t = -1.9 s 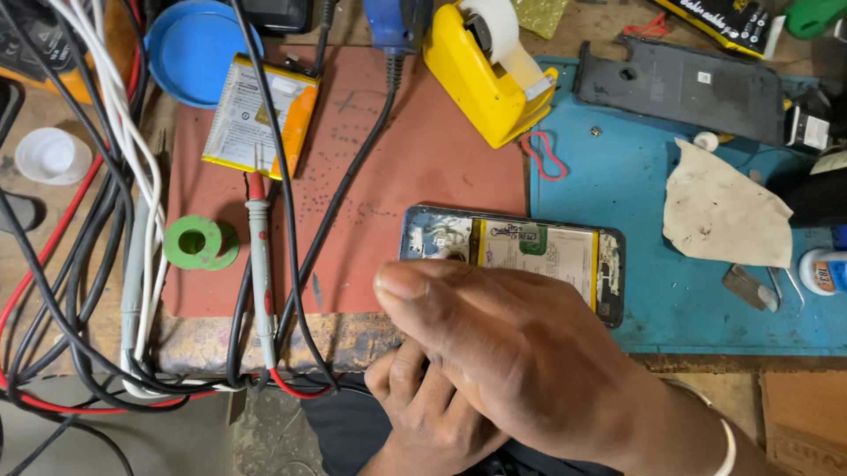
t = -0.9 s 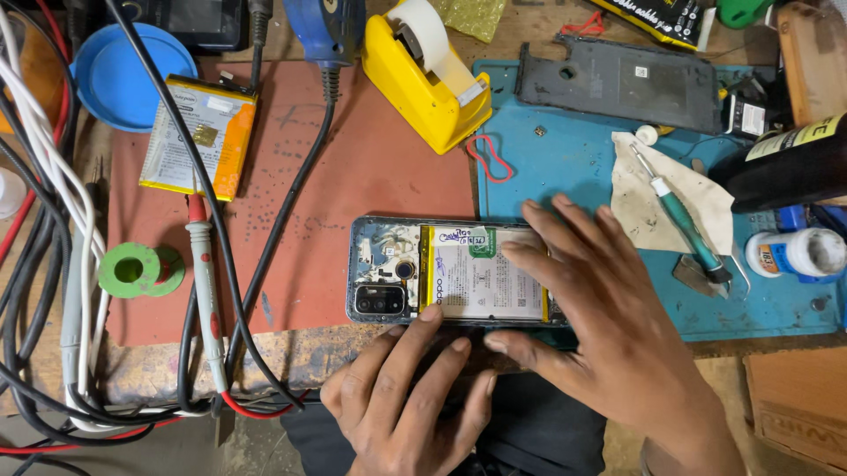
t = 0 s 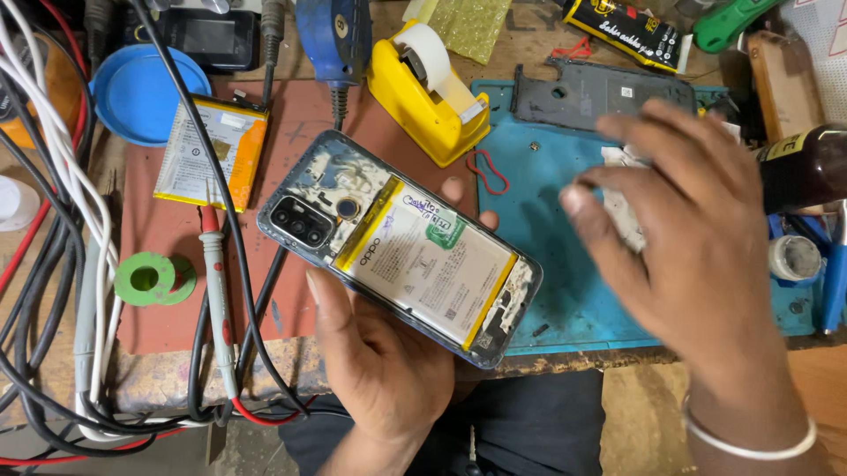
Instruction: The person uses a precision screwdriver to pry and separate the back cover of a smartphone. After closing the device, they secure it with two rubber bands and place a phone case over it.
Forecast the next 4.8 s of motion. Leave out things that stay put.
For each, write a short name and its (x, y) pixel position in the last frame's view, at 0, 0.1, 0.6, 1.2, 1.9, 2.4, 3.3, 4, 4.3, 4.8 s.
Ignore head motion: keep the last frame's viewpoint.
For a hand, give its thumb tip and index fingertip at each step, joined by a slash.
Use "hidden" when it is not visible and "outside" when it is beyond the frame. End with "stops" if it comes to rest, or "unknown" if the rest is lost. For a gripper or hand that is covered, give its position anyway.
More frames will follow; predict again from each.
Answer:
Oppo smartphone: (400, 249) (408, 259) (431, 274) (430, 268) (455, 279) (571, 362) (606, 435) (564, 435) (520, 432) (486, 356)
black phone back cover: (602, 95) (601, 100) (747, 44) (445, 268) (466, 279) (570, 375) hidden hidden hidden hidden
left hand: (310, 292)/(380, 201) (302, 287)/(392, 196) (341, 289)/(433, 215) (358, 287)/(438, 239) (418, 307)/(474, 268) (547, 404)/(525, 354) (596, 470)/(539, 386) (621, 460)/(509, 414) (535, 452)/(469, 419) (476, 375)/(463, 326)
right hand: (553, 205)/(577, 179) (597, 179)/(609, 154) (729, 127)/(774, 54) (429, 359)/(460, 245) (462, 371)/(492, 287) (595, 378)/(594, 325) (690, 459)/(649, 385) (659, 443)/(608, 391) (657, 424)/(578, 349) (501, 357)/(522, 316)

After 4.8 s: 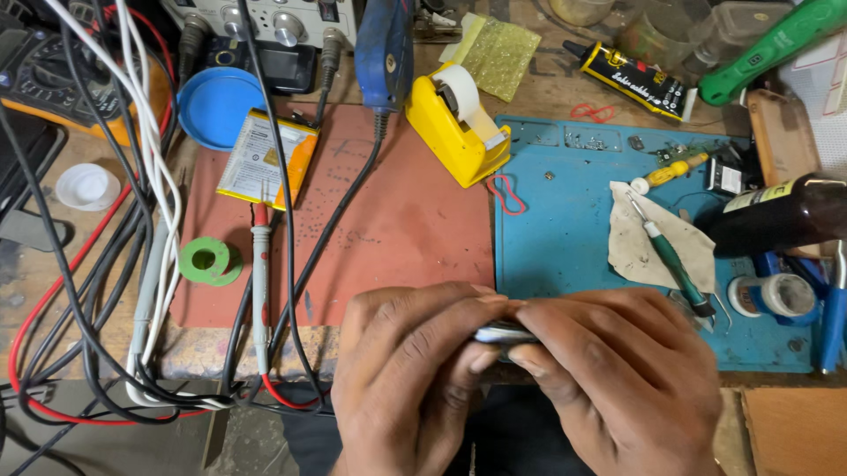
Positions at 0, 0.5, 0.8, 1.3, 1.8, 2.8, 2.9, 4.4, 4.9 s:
Oppo smartphone: (503, 335) (449, 320) (450, 319) (448, 314) (467, 312) (528, 320) (523, 325) (518, 330) (567, 330)
left hand: (494, 347)/(486, 304) (431, 331)/(431, 298) (438, 336)/(428, 302) (436, 327)/(428, 293) (436, 326)/(428, 289) (445, 328)/(433, 291) (460, 333)/(446, 287) (505, 341)/(450, 320) (530, 351)/(510, 312)
right hand: (515, 341)/(535, 306) (466, 330)/(472, 295) (466, 335)/(462, 286) (468, 308)/(475, 288) (464, 330)/(461, 285) (560, 337)/(582, 281) (541, 341)/(565, 283) (592, 345)/(605, 316) (619, 348)/(619, 297)

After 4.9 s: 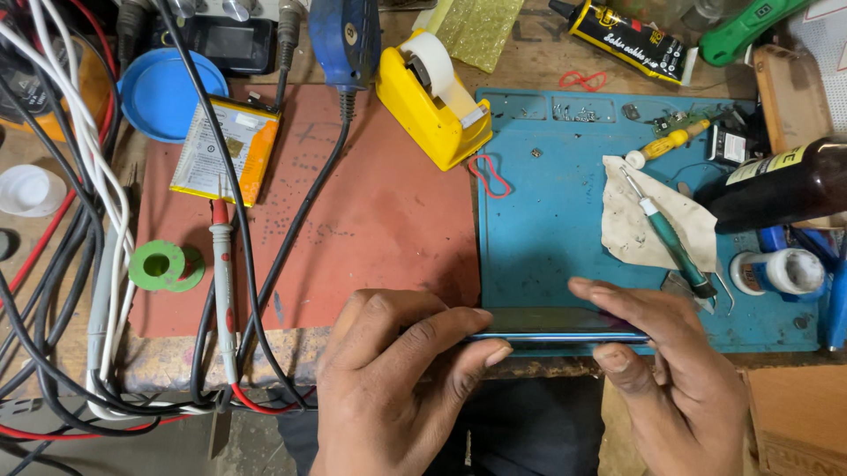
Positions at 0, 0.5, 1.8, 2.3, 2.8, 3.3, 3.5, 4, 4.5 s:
Oppo smartphone: (543, 328) (535, 339) (554, 388) (465, 367) (443, 346) (438, 343) (436, 343) (449, 350) (499, 384)
left hand: (501, 355)/(477, 315) (489, 363)/(457, 319) (529, 446)/(497, 379) (420, 425)/(401, 336) (432, 381)/(399, 336) (406, 378)/(393, 330) (404, 370)/(384, 328) (414, 386)/(393, 341) (333, 456)/(398, 334)
right hand: (600, 342)/(600, 286) (653, 365)/(634, 342) (614, 410)/(600, 352) (511, 360)/(508, 310) (461, 368)/(479, 317) (458, 367)/(484, 311) (455, 366)/(480, 309) (467, 365)/(483, 317) (530, 450)/(532, 402)

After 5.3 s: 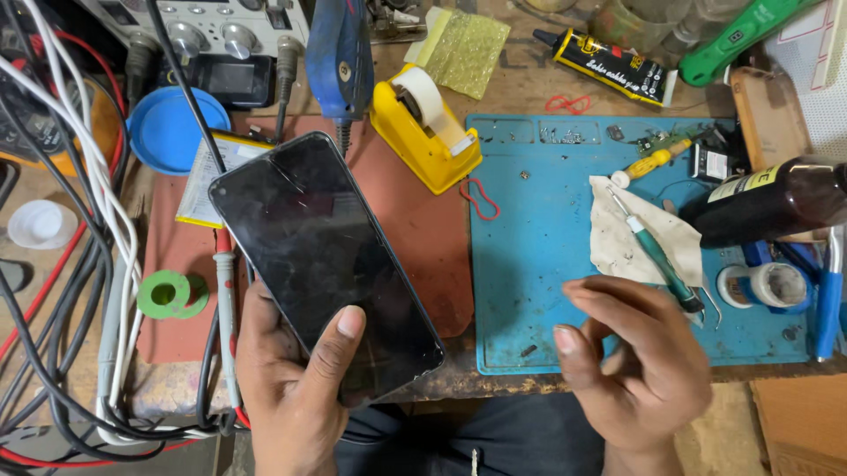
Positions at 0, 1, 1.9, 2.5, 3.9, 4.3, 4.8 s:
Oppo smartphone: (327, 268) (352, 292) (352, 268) (348, 265) (348, 261) (356, 265) (399, 251)
left hand: (353, 315)/(312, 258) (377, 335)/(338, 267) (372, 315)/(340, 251) (372, 310)/(334, 262) (372, 307)/(332, 252) (379, 308)/(339, 248) (417, 300)/(387, 229)
right hand: (562, 326)/(588, 291) (564, 318)/(568, 309) (567, 309)/(568, 312) (562, 324)/(559, 315) (556, 320)/(559, 320) stops

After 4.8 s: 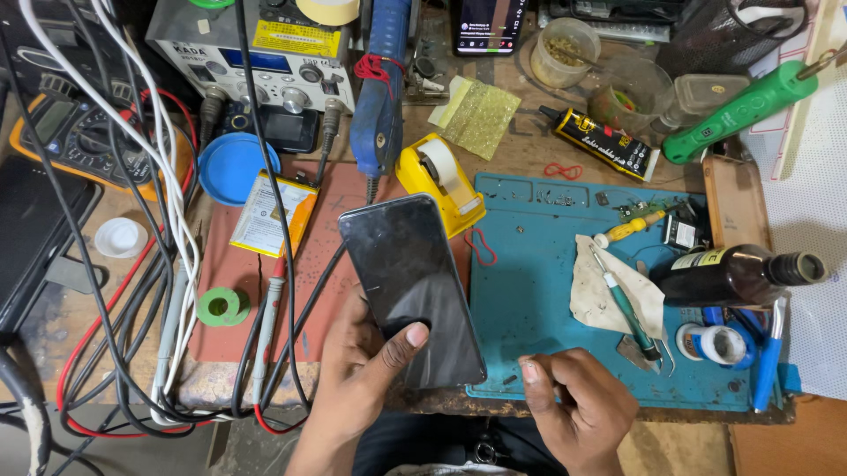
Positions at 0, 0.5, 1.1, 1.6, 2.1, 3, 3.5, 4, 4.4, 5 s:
Oppo smartphone: (413, 291) (412, 288) (399, 297) (387, 338) (387, 345) (460, 452) (494, 402) (501, 397) (493, 400) (486, 414)
black phone back cover: hidden hidden hidden hidden hidden (493, 451) (497, 419) (500, 413) (497, 420) (484, 439)
red rubber band: (479, 246) (479, 246) (473, 244) (432, 338) (445, 407) (509, 365) hidden hidden hidden (519, 347)
left hand: (423, 331)/(406, 272) (420, 330)/(404, 273) (405, 333)/(399, 272) (382, 370)/(403, 303) (384, 374)/(401, 311) (436, 433)/(491, 412) (477, 422)/(474, 377) (474, 394)/(469, 377) (485, 404)/(470, 396) (473, 409)/(476, 404)
right hand: (528, 360)/(533, 360) (566, 205)/(571, 189) (493, 265)/(493, 255) (451, 368)/(455, 330) (507, 464)/(486, 440) (495, 455)/(494, 417) (511, 400)/(517, 364) (525, 378)/(514, 353) (508, 387)/(507, 365) (490, 405)/(494, 369)

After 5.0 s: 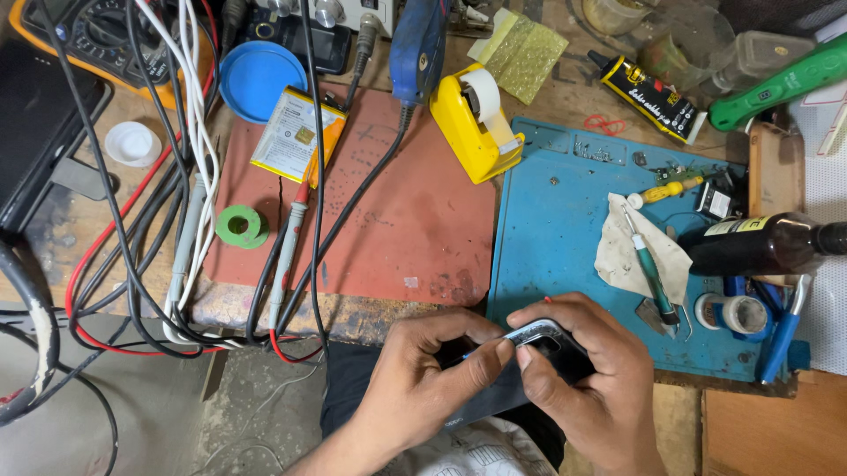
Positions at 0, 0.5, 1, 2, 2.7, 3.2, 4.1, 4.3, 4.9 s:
Oppo smartphone: (513, 360) (534, 364) (520, 360) (545, 368) (412, 300) (460, 302) (490, 275) (511, 273) (537, 295)
black phone back cover: (510, 383) (531, 376) (520, 363) (536, 384) (412, 303) (460, 304) (489, 278) (511, 276) (537, 298)
red rubber band: (547, 300) (589, 320) (631, 340) (571, 353) (569, 330) (607, 316) (620, 312) (630, 310) (640, 336)
left hand: (503, 353)/(502, 350) (512, 356)/(517, 347) (481, 319)/(495, 327) (524, 361)/(512, 332) (386, 279)/(388, 240) (426, 284)/(426, 246) (454, 263)/(454, 233) (467, 258)/(466, 228) (512, 291)/(477, 231)
right hand: (519, 352)/(524, 318) (548, 355)/(548, 313) (656, 344)/(663, 307) (542, 386)/(570, 303) outside/(803, 342) unknown

